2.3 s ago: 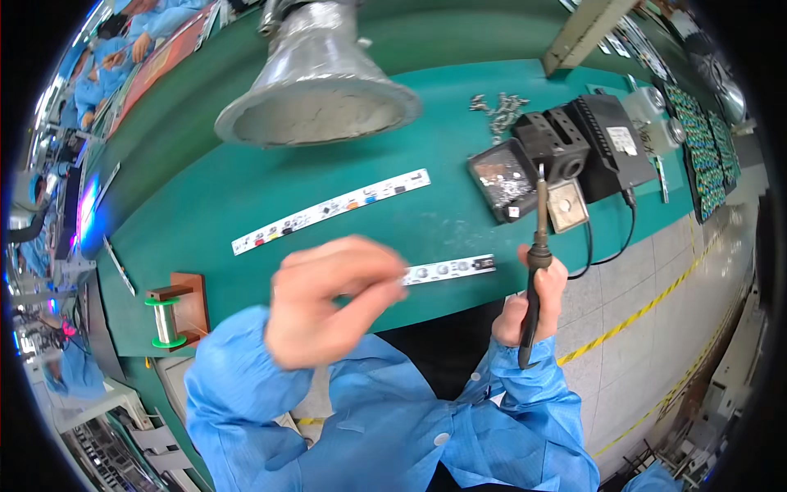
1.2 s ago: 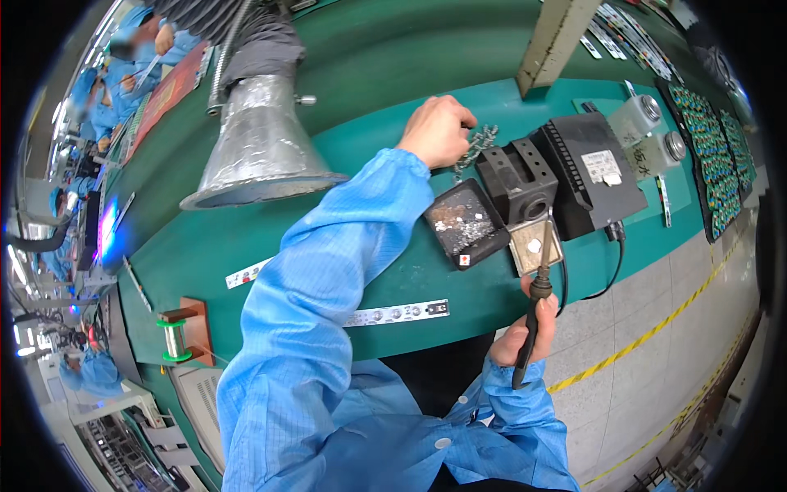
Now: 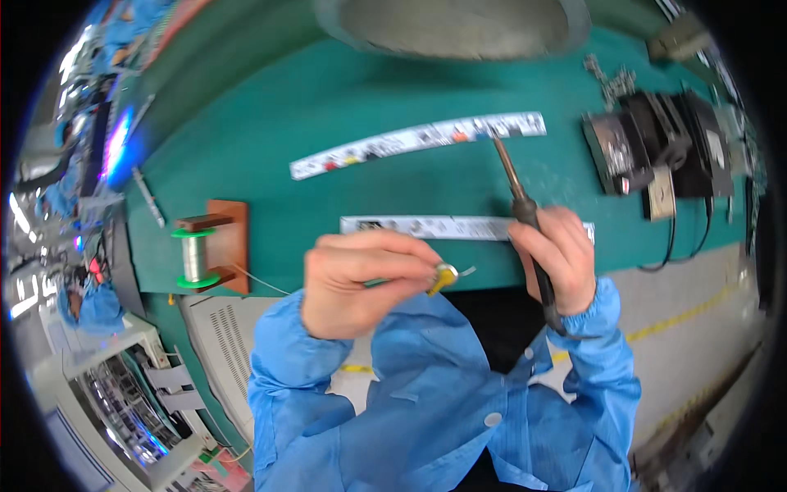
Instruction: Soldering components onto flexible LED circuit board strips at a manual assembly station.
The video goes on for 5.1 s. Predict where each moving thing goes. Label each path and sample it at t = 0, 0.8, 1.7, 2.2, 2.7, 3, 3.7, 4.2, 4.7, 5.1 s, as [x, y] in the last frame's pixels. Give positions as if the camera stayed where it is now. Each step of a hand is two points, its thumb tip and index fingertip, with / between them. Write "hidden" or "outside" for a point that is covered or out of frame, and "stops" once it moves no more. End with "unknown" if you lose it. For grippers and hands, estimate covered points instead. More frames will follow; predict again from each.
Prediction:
small metal spring: [438, 271] [436, 232] [423, 225] [438, 237] hidden hidden hidden [438, 230] stops
left hand: [422, 280]/[432, 269] [424, 253]/[436, 239] [417, 243]/[416, 217] [424, 246]/[437, 237] [427, 231]/[444, 222] [426, 228]/[446, 220] [428, 230]/[445, 221] [427, 239]/[436, 230] [423, 238]/[435, 227] [424, 233]/[436, 228]
right hand: [525, 240]/[520, 226] [532, 244]/[528, 225] [528, 245]/[530, 228] [523, 248]/[519, 223] [522, 258]/[516, 227] [520, 256]/[515, 226] [520, 248]/[520, 228] unknown

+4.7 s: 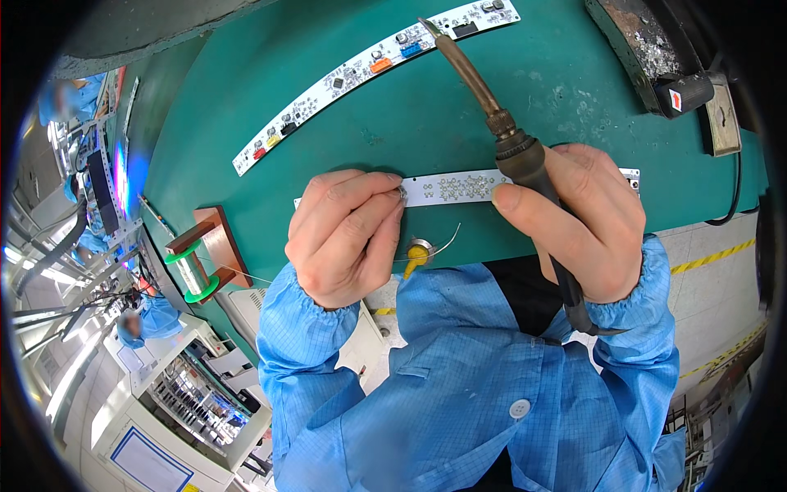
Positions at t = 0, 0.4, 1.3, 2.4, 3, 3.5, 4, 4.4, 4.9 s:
soldering iron: [521, 161] [521, 161] [521, 162] [521, 161] [520, 157] [529, 162] [525, 153] [535, 154] [685, 211]
white LED circuit board strip: [465, 187] [464, 188] [467, 189] [462, 188] [463, 187] [466, 190] [442, 184] [455, 189] [418, 203]
small metal spring: [402, 193] [403, 194] [408, 195] hidden hidden hidden hidden hidden [331, 215]
left hand: [390, 205]/[393, 193] [387, 200]/[392, 197] [390, 208]/[395, 195] [405, 206]/[402, 191] [404, 204]/[404, 194] [404, 209]/[405, 198] [402, 200]/[396, 193] [416, 191]/[414, 187] [328, 221]/[314, 218]
right hand: [520, 209]/[501, 184] [521, 211]/[501, 184] [520, 209]/[502, 185] [520, 217]/[498, 184] [525, 191]/[508, 176] [530, 196]/[510, 184] [530, 203]/[506, 169] [541, 189]/[528, 171] [633, 282]/[655, 219]

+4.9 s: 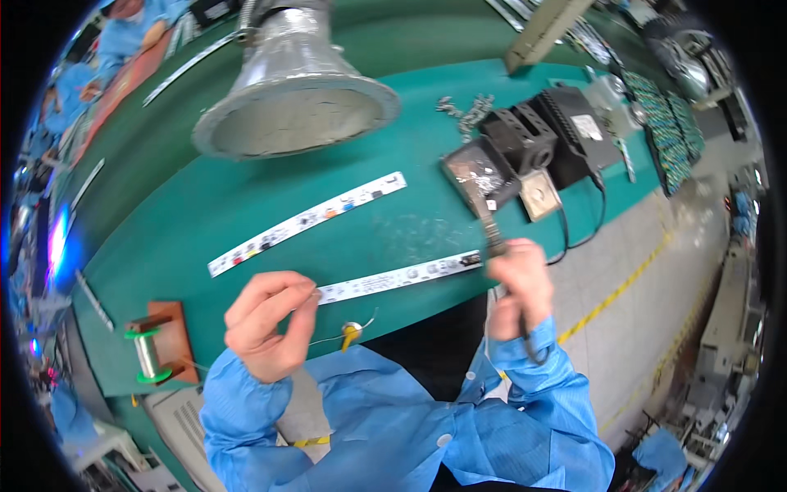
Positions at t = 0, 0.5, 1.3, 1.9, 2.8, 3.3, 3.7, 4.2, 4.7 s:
soldering iron: [497, 248] [557, 163] [548, 162] stops
small metal spring: [315, 292] [354, 256] [373, 284] [376, 298] hidden hidden hidden hidden hidden
small metal spring: hidden hidden hidden hidden hidden hidden [411, 253] [385, 280] [379, 286]
left hand: [308, 299]/[309, 289] [350, 267]/[344, 221] [369, 288]/[363, 259] [370, 308]/[367, 283] [357, 287]/[365, 258] [362, 287]/[367, 256] [363, 281]/[369, 264] [371, 290]/[370, 276] [375, 296]/[371, 278]
right hand: [487, 295]/[491, 264] [585, 178]/[570, 157] [393, 295]/[390, 289] [376, 316]/[364, 286] [496, 96]/[490, 90] [513, 74]/[511, 70] [424, 258]/[408, 240] [394, 301]/[390, 270] [389, 300]/[389, 251]

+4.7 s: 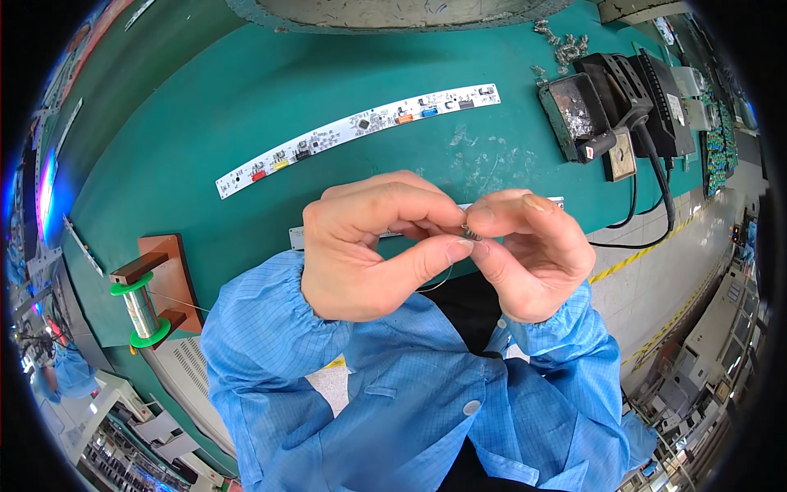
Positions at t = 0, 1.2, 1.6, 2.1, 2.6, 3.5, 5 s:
white LED circuit board strip: [406, 225] [429, 224] [422, 227] stops
left hand: [457, 243]/[461, 221] [393, 254]/[390, 222] [397, 255]/[397, 224] [397, 259]/[396, 224] [399, 258]/[397, 222] [396, 261]/[396, 225] [397, 258]/[394, 230]
right hand: [470, 249]/[508, 190] [454, 207]/[440, 197] [445, 222]/[431, 217] [438, 224]/[430, 223] [436, 223]/[429, 221] unknown

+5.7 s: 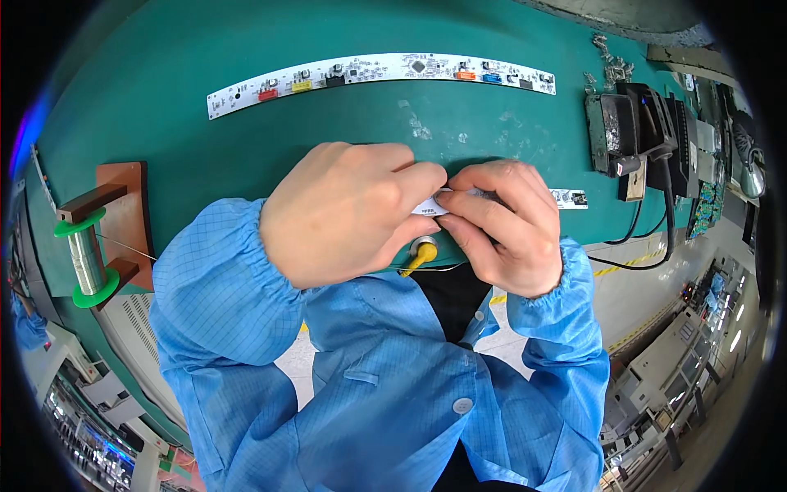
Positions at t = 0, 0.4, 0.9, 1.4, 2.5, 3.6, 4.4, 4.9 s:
white LED circuit board strip: [440, 202] [448, 195] [462, 194] [461, 195] [460, 194] [504, 220] [519, 221] [523, 228]
small metal spring: hidden hidden [425, 196] hidden hidden [323, 152] [361, 170] [368, 192]
left hand: [416, 229]/[432, 186] [418, 210]/[443, 181] [403, 203]/[428, 187] [394, 208]/[419, 175] [396, 204]/[427, 185] [318, 165]/[327, 131] [348, 171]/[368, 148] [336, 173]/[367, 137]
right hand: [453, 220]/[453, 197] [452, 213]/[451, 189] [474, 214]/[475, 196] [465, 218]/[469, 203] [466, 221]/[469, 205] [493, 235]/[536, 223] [525, 222]/[549, 213] [540, 226]/[548, 210]

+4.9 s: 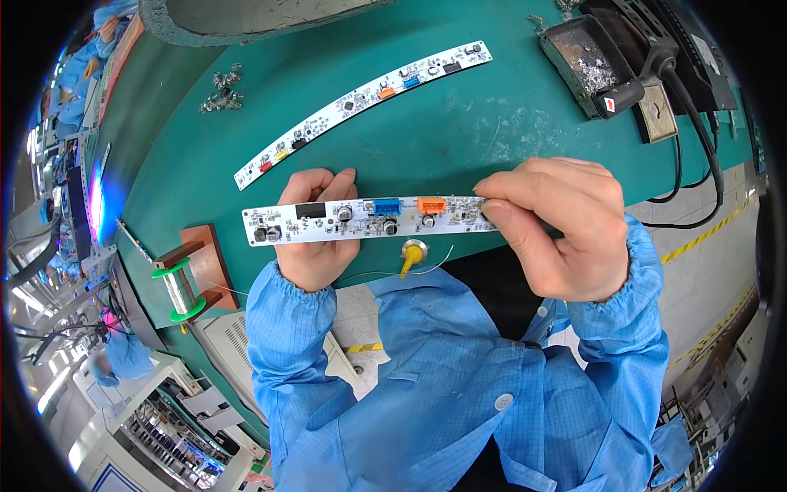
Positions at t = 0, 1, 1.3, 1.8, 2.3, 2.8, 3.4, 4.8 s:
white LED circuit board strip: [473, 213] [455, 191] [447, 190] [447, 190] [447, 190] [447, 190] [447, 190] [454, 181]
small metal spring: [350, 216] [340, 264] [463, 285] hidden hidden hidden hidden hidden
small metal spring: hidden hidden hidden hidden hidden hidden [273, 80] [457, 172]
left hand: [344, 205]/[349, 172] [336, 271]/[322, 247] [454, 300]/[471, 282] [397, 242]/[395, 207] [240, 152]/[222, 131] [237, 115]/[225, 92] [213, 113]/[200, 94] [378, 206]/[378, 174]
right hand: [498, 205]/[490, 187] [473, 191]/[457, 172] [450, 307]/[447, 280] [574, 193]/[580, 160] outside [339, 104]/[310, 100] [275, 70]/[272, 69] [480, 174]/[454, 164]

